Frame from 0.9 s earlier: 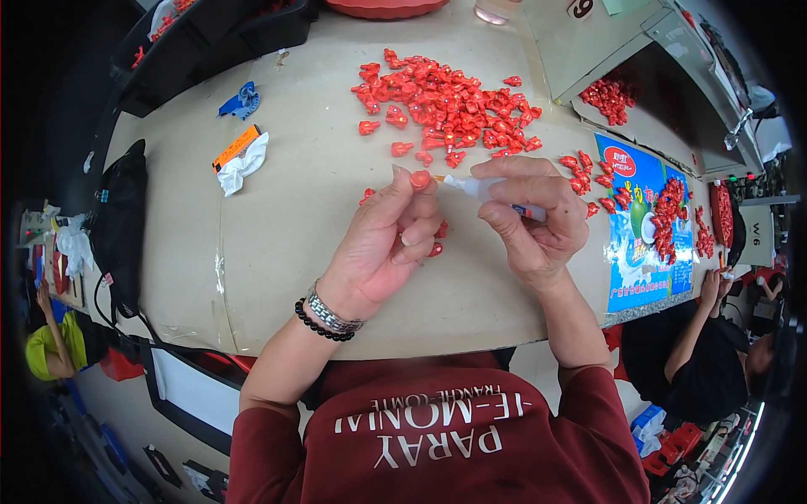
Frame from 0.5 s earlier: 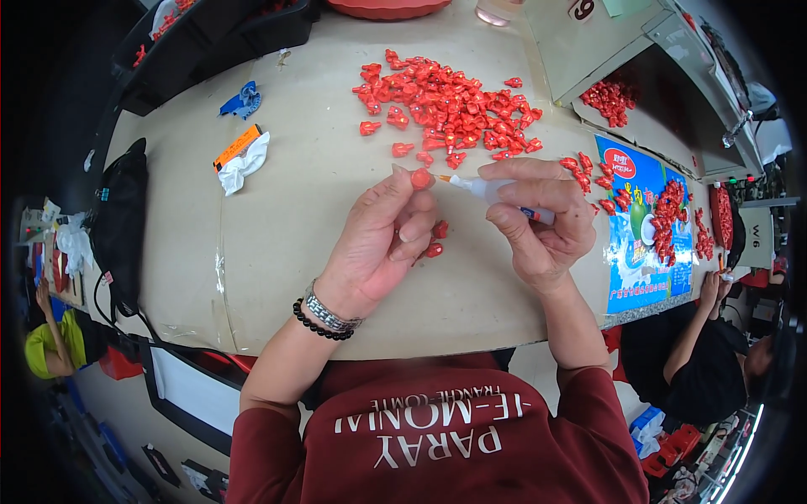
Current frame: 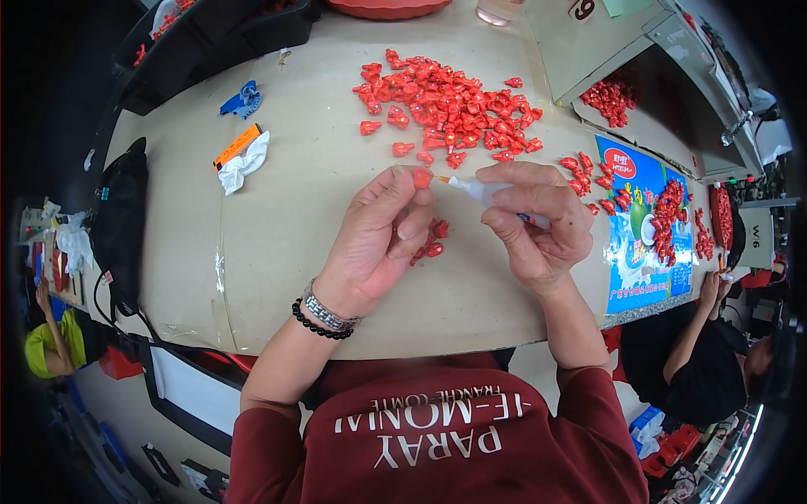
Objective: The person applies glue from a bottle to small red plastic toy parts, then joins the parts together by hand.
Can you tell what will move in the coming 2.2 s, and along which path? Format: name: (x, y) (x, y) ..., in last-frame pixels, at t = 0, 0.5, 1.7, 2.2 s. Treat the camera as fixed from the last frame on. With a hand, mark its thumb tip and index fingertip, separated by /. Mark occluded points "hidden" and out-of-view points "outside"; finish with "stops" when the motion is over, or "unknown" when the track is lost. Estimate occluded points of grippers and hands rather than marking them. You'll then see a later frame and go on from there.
white glue bottle with orange tip: (497, 195) (499, 205) (499, 196) (556, 124)
small red plastic toy part: (421, 179) (419, 180) (419, 179) (388, 156)
left hand: (398, 168)/(423, 177) (394, 165)/(421, 168) (395, 166)/(421, 181) (364, 152)/(393, 160)
right hand: (482, 212)/(507, 194) (482, 219)/(510, 200) (486, 207)/(509, 193) (534, 135)/(547, 109)

